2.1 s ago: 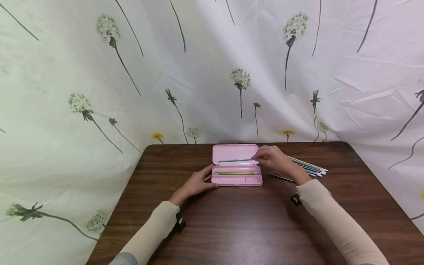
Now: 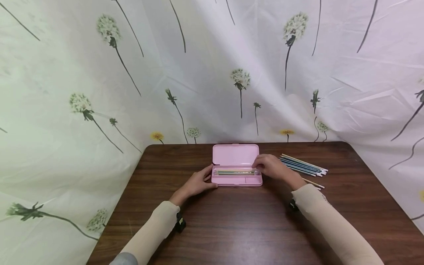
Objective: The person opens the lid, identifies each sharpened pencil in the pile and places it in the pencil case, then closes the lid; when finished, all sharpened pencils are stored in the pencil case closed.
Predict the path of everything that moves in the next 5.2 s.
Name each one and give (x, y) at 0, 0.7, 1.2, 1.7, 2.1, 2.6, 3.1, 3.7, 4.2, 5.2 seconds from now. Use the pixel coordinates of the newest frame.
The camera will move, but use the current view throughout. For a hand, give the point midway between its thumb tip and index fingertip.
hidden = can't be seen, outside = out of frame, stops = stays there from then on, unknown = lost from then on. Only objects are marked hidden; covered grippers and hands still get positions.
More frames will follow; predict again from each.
teal sharpened pencil: (293, 169) (293, 169) (293, 169) (293, 169) (294, 168) (296, 168) (296, 169) (297, 168) (297, 166) (254, 151)
right hand: (247, 168) (276, 157) (293, 162) (296, 171) (296, 173) (298, 175) (301, 176) (302, 174) (302, 169) (262, 152)

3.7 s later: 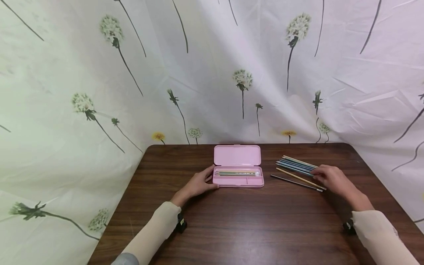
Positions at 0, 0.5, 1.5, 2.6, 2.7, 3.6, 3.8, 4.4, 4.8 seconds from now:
teal sharpened pencil: (299, 169) (299, 167) (255, 151) (240, 164) (240, 165) (238, 170) stops
right hand: (303, 175) (304, 170) (264, 152) (246, 163) (245, 163) (242, 170) (242, 171) (248, 165) (273, 157)

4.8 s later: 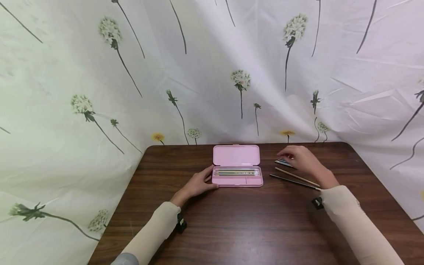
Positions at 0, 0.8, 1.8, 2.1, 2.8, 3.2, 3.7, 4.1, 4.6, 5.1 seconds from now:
teal sharpened pencil: hidden (300, 166) (300, 166) (300, 166) (300, 166) (301, 164) (287, 155) (276, 151) (260, 149) (247, 155)
right hand: (272, 156) (306, 164) (308, 173) (306, 174) (307, 174) (308, 170) (294, 160) (282, 155) (267, 151) (256, 156)

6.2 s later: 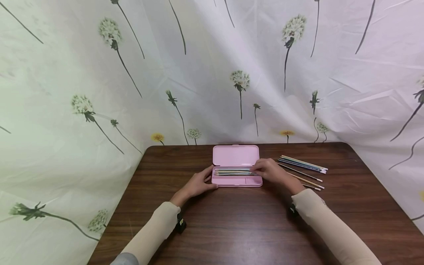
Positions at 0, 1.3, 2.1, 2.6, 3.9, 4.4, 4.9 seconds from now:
right hand: (243, 172) (246, 172) (280, 155) (301, 157) (312, 168) (315, 169) (317, 173)

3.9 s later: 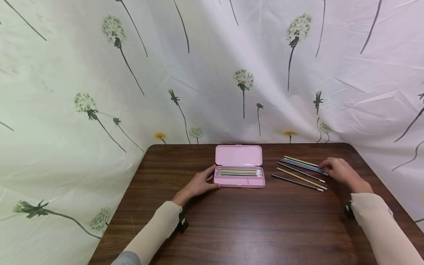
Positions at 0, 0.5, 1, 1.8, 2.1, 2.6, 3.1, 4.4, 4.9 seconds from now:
teal sharpened pencil: (305, 165) (307, 166) (307, 166) (308, 166) (309, 165) (307, 159) (290, 151) (252, 154) (243, 161)
right hand: (314, 168) (317, 170) (320, 173) (318, 172) (320, 172) (317, 166) (301, 156) (263, 155) (254, 162)

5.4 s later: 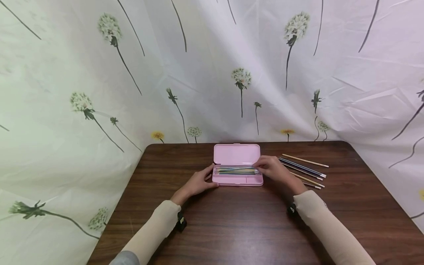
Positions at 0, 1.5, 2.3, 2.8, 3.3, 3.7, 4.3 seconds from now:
pink pencil case with hinged lid: (237, 165) (237, 165) (237, 165) (237, 168) (237, 174) stops
right hand: (246, 168) (243, 153) (233, 144) (228, 150) (225, 172) (226, 182) (226, 185)

